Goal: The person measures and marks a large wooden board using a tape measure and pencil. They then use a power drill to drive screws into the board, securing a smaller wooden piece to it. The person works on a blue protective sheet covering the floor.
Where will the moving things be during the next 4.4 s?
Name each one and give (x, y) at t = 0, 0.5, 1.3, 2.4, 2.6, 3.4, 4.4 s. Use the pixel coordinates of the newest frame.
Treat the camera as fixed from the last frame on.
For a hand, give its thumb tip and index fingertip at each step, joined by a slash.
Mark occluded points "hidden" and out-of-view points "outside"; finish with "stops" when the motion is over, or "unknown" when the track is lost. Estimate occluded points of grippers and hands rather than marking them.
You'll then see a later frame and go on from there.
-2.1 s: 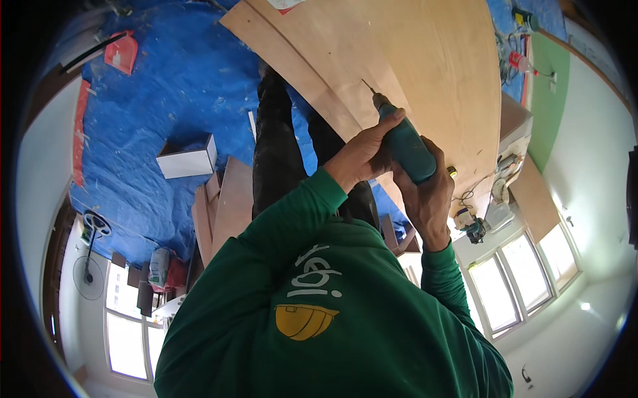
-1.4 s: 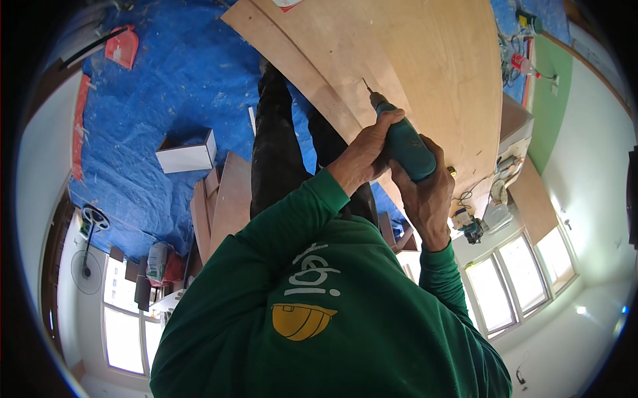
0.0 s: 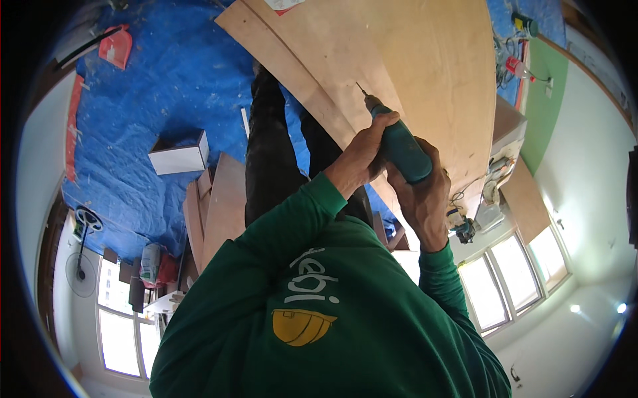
teal corded power drill: (403, 146) (401, 146) (396, 133) (393, 200) (394, 269) (430, 293) (434, 277)
left hand: (394, 113)/(400, 129) (391, 112)/(398, 127) (385, 102)/(396, 119) (281, 106)/(276, 105) (226, 142)/(217, 139) (329, 189)/(323, 177) (424, 226)/(425, 219)
right hand: (392, 166)/(416, 142) (390, 163)/(412, 139) (385, 151)/(408, 126) (378, 219)/(402, 197) (381, 283)/(404, 266) (420, 296)/(433, 297) (424, 286)/(437, 280)

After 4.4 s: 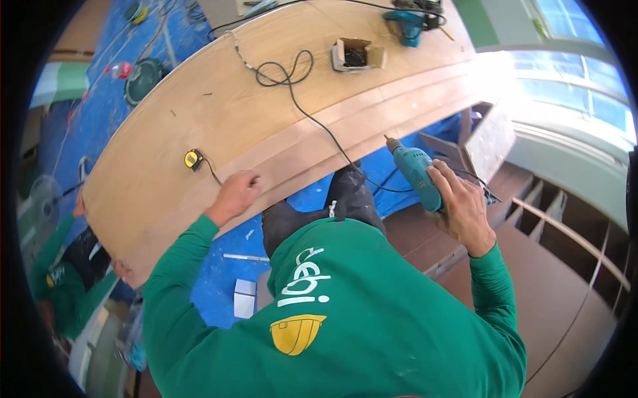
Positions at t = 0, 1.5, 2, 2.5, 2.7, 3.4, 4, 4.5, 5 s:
teal corded power drill: (418, 174) (430, 126) (399, 147) (412, 137) (419, 133) (418, 139) (420, 131) (384, 158) (361, 186)
small black screw: hidden (348, 85) (340, 111) hidden hidden hidden hidden hidden hidden
left hand: (259, 186)/(256, 178) (346, 94)/(345, 89) (338, 120)/(342, 119) (342, 61)/(342, 60) (351, 69)/(348, 70) (339, 72)/(338, 71) (338, 63)/(335, 62) (316, 171)/(321, 170) (307, 176)/(313, 173)
right hand: (433, 211)/(432, 169) (442, 143)/(440, 116) (410, 164)/(409, 136) (421, 154)/(421, 130) (428, 149)/(428, 128) (426, 154)/(426, 133) (428, 147)/(430, 126) (401, 174)/(395, 147) (376, 204)/(370, 174)

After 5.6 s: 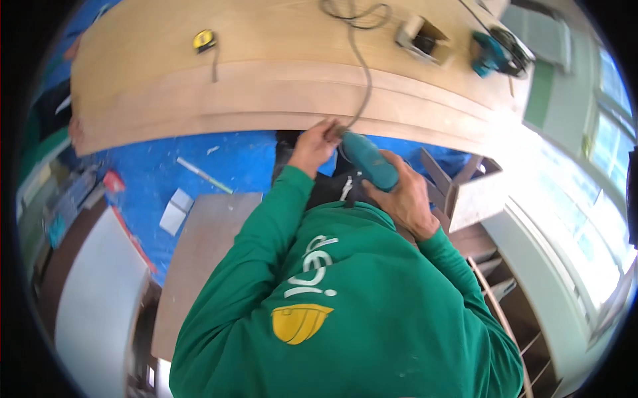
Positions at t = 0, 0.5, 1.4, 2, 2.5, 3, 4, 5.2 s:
teal corded power drill: (368, 159) (371, 141) (357, 121) (364, 123) (365, 121) (362, 121) (358, 115) (370, 125)
left hand: (332, 122)/(337, 121) (343, 105)/(346, 103) (336, 98)/(346, 105) (353, 99)/(369, 112) (353, 99)/(367, 111) (350, 98)/(364, 110) (347, 94)/(360, 104) (336, 116)/(331, 113)
right hand: (370, 185)/(383, 153) (373, 163)/(384, 131) (356, 141)/(369, 112) (356, 142)/(366, 111) (355, 139)/(367, 111) (354, 138)/(364, 110) (353, 133)/(360, 107) (373, 142)/(382, 114)

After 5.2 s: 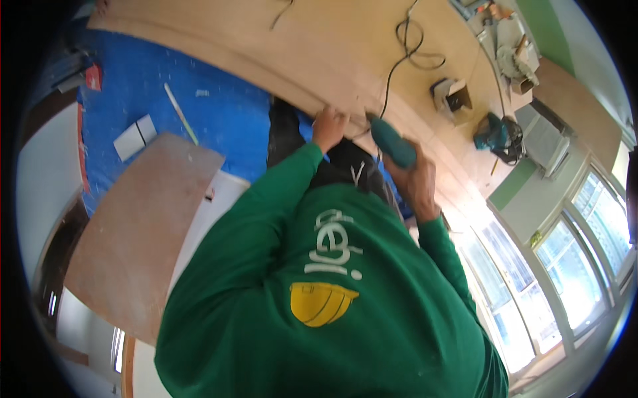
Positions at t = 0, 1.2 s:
teal corded power drill: (392, 142) (431, 76)
left hand: (352, 118)/(347, 113) (267, 137)/(266, 129)
right hand: (388, 157)/(406, 139) (444, 76)/(434, 74)

